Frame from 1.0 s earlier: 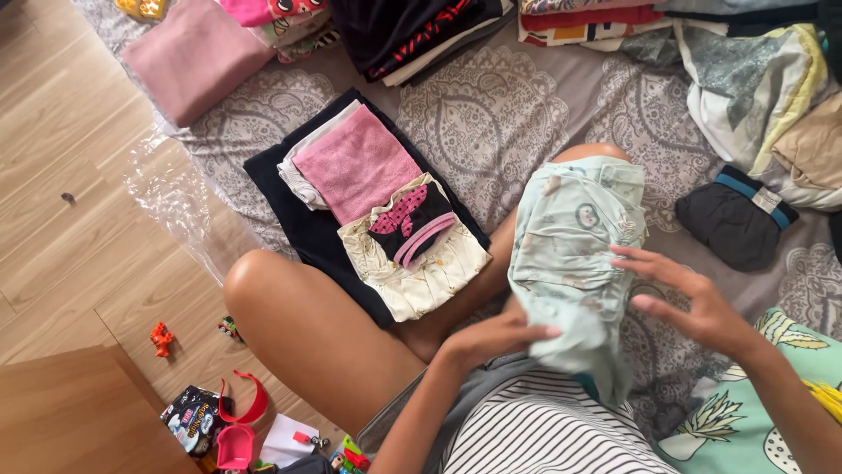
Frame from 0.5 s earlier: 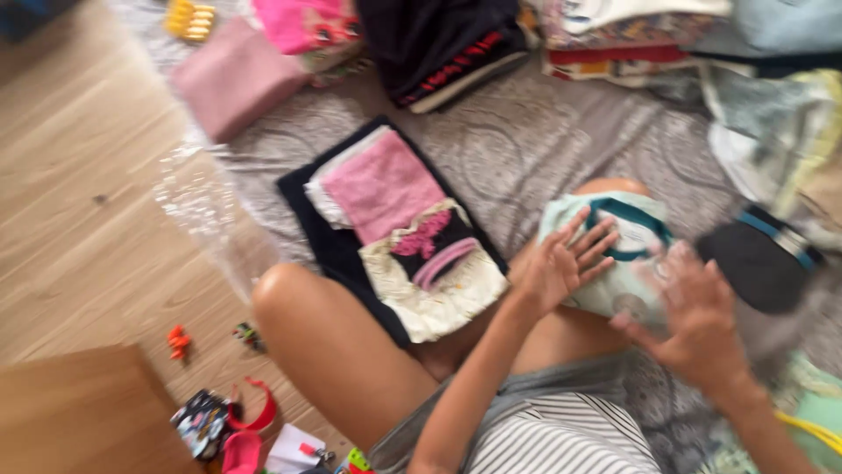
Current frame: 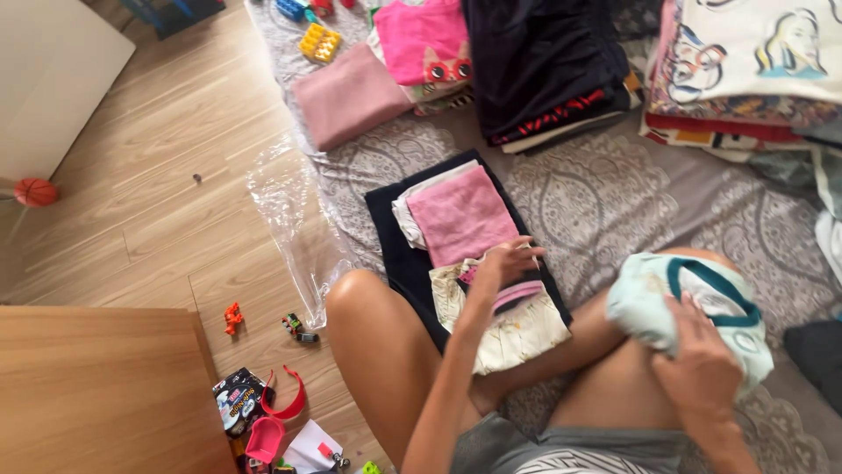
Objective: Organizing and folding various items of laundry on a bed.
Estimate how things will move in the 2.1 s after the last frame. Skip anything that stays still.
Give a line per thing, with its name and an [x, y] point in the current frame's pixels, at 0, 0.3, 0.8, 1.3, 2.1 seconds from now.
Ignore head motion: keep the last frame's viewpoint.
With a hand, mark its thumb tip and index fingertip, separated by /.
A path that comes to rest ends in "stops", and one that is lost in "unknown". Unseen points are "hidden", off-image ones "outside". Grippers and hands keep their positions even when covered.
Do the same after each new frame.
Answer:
mint green printed shirt with teal collar: [687, 313] [642, 265] [641, 49] [373, 77] [362, 140]
left hand: [505, 243]/[529, 238] [462, 247]/[483, 242] [491, 278]/[478, 243] stops
right hand: [657, 346]/[669, 294] [696, 251]/[672, 246] [631, 84]/[665, 50] [394, 130]/[363, 95] [415, 93]/[416, 26]

